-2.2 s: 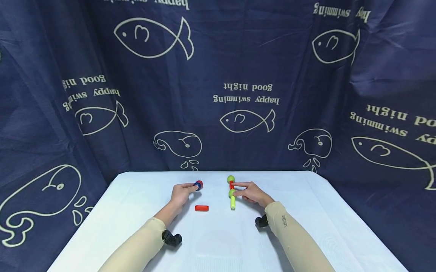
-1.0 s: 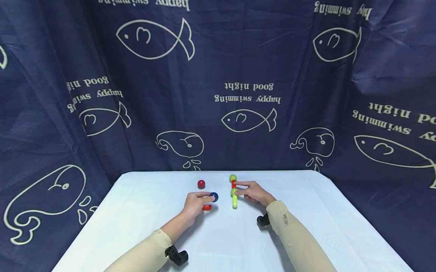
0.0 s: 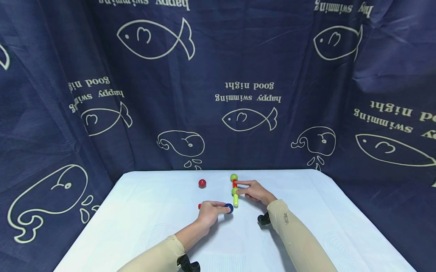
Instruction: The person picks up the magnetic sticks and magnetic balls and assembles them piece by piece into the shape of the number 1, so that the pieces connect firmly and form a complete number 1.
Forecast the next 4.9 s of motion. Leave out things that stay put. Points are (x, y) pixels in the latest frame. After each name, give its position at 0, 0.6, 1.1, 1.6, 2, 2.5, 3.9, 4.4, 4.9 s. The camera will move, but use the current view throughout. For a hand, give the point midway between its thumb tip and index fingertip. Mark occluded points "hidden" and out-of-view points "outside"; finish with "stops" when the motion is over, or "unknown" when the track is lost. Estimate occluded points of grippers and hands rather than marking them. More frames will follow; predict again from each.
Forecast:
right hand: (236, 188) (236, 188) (236, 188) (236, 188) (236, 189) (237, 192) (236, 199) stops

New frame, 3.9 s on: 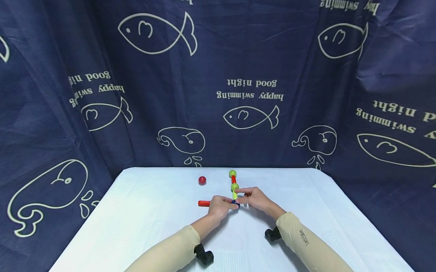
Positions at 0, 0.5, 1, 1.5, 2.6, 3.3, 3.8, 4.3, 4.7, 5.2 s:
red magnetic stick: (204, 203) (204, 203) (204, 203) (204, 203) (204, 203) (206, 204) (208, 205) (208, 205) (213, 206) (220, 207)
left hand: (236, 206) (232, 205) (225, 202) (216, 202) (205, 203) (205, 206) (206, 208) (207, 208) (212, 209) (220, 210)

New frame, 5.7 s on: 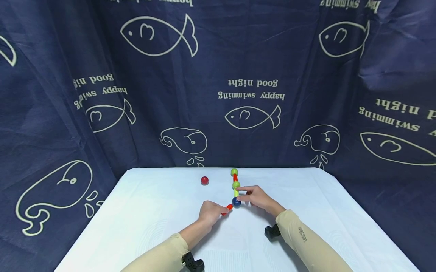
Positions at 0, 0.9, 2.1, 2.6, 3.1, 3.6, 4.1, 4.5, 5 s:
red magnetic stick: (228, 209) (235, 210) stops
left hand: (227, 213) (235, 214) (236, 215) (236, 214) (234, 210) (225, 200) (215, 189) (209, 183) (205, 180)

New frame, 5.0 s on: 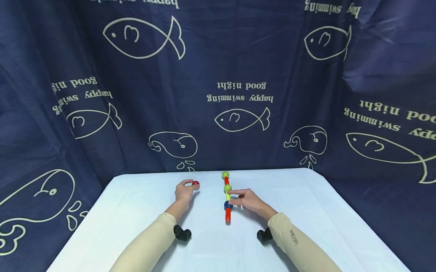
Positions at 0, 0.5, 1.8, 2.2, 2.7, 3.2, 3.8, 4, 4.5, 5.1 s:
red magnetic ball: (196, 184) (196, 185) (197, 186) (198, 187) (203, 186) (209, 187) (215, 192) (216, 194) (218, 200) (221, 210)
left hand: (196, 184) (196, 185) (198, 187) (199, 187) (204, 187) (210, 188) (216, 192) (217, 194) (220, 200) (223, 210)

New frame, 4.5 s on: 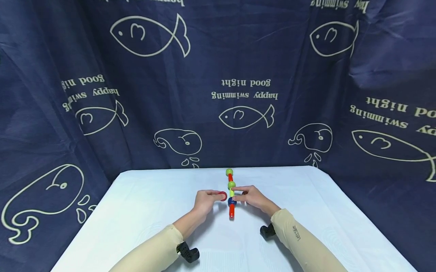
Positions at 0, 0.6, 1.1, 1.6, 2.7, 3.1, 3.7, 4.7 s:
red magnetic ball: (222, 196) (225, 205) (227, 212) (229, 218) (231, 222) stops
left hand: (224, 197) (227, 206) (229, 211) (231, 218) (233, 223) (235, 225) (235, 225) (233, 220)
right hand: (232, 194) (232, 194) (232, 194) (232, 194) (232, 195) (232, 195) (232, 194) (234, 178)

